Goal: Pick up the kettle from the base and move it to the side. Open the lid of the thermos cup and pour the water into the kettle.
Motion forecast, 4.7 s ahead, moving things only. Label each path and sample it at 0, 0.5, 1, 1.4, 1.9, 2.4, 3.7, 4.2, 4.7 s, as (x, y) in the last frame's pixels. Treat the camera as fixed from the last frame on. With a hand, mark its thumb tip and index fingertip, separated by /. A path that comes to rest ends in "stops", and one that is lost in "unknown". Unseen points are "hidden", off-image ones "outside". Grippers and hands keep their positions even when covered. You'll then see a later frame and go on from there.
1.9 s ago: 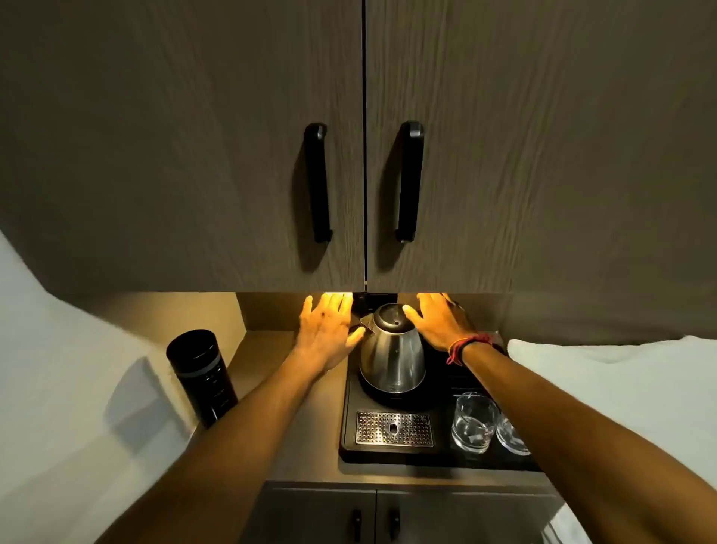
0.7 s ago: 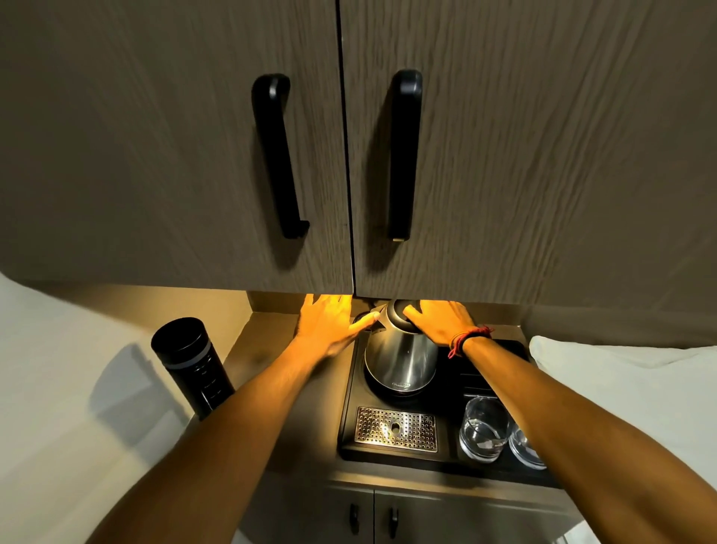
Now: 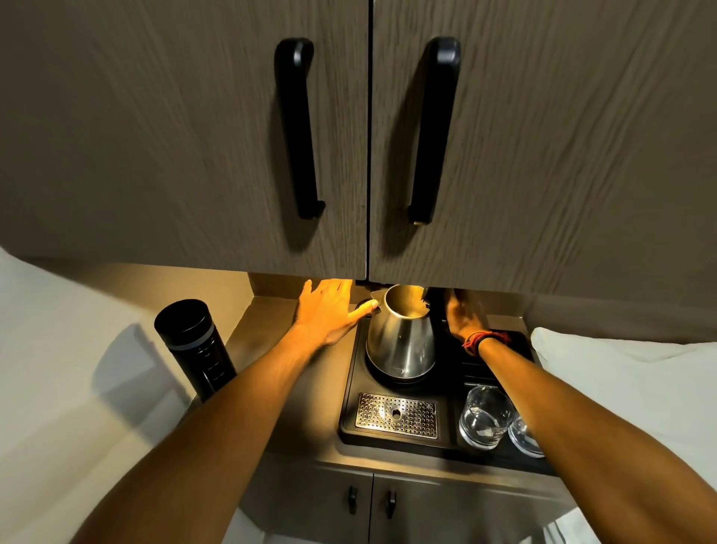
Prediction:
stainless steel electric kettle: (401, 335) (356, 335) (310, 334) (285, 349) stops
black thermos cup: (199, 354) (199, 354) (199, 354) (199, 354) (199, 354) (199, 354) (205, 375) (221, 367) (218, 351)
round black thermos lid: (184, 322) (184, 322) (184, 322) (193, 315) (189, 320) (278, 367) (271, 415) stops

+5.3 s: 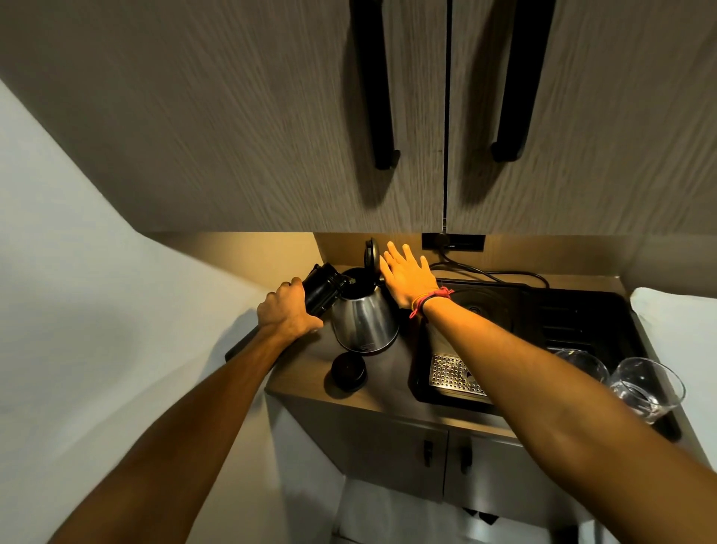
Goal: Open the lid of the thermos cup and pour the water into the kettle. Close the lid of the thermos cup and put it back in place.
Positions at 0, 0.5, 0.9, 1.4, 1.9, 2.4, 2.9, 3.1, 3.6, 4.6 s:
black thermos cup: (294, 308) (290, 310) (289, 312) (308, 309) (300, 323) (297, 321) (298, 322) (297, 323) (293, 315) (293, 315)
round black thermos lid: (348, 370) (348, 370) (348, 370) (348, 370) (348, 370) (348, 370) (348, 370) (345, 375) (345, 353) (275, 278)
left hand: (318, 327)/(296, 294) (314, 327)/(296, 295) (315, 327)/(298, 293) (334, 318)/(306, 290) (321, 324)/(292, 305) (319, 324)/(286, 305) (321, 342)/(286, 322) (319, 351)/(287, 328) (305, 352)/(269, 327) (284, 320)/(248, 295)
right hand: (389, 278)/(386, 254) (389, 282)/(386, 256) (390, 283)/(386, 257) (390, 282)/(386, 256) (361, 265)/(362, 247) (337, 284)/(338, 264) (329, 361)/(326, 336) (339, 391)/(332, 362) (335, 377)/(325, 342) (269, 303)/(263, 257)

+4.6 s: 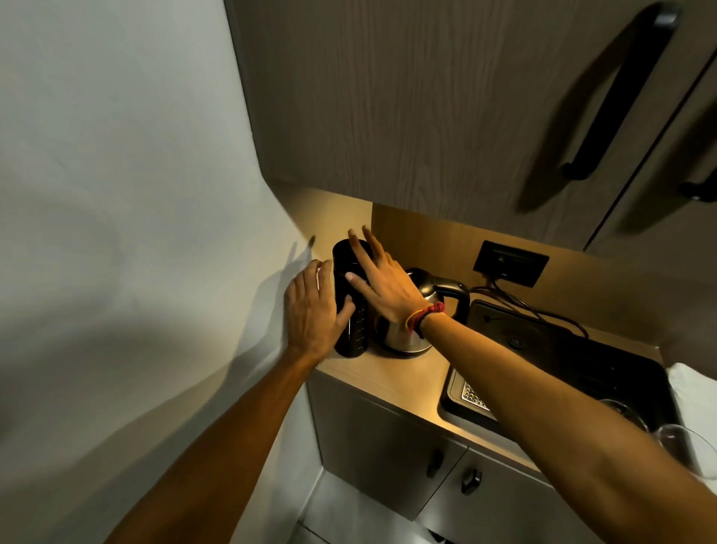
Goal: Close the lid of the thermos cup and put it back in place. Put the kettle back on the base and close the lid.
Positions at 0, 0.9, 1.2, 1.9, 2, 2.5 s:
stainless steel electric kettle: (411, 319) (417, 313) (435, 298) (533, 320) (539, 322) (541, 331)
left hand: (352, 296)/(325, 263) (435, 318)/(412, 263) (453, 304)/(432, 252) (567, 324)/(533, 281) (574, 329)/(544, 279) (573, 338)/(548, 278)
right hand: (348, 275)/(354, 232) (454, 299)/(451, 284) (480, 284)/(476, 276) (589, 309)/(584, 293) (597, 313)/(597, 293) (593, 321)/(594, 309)

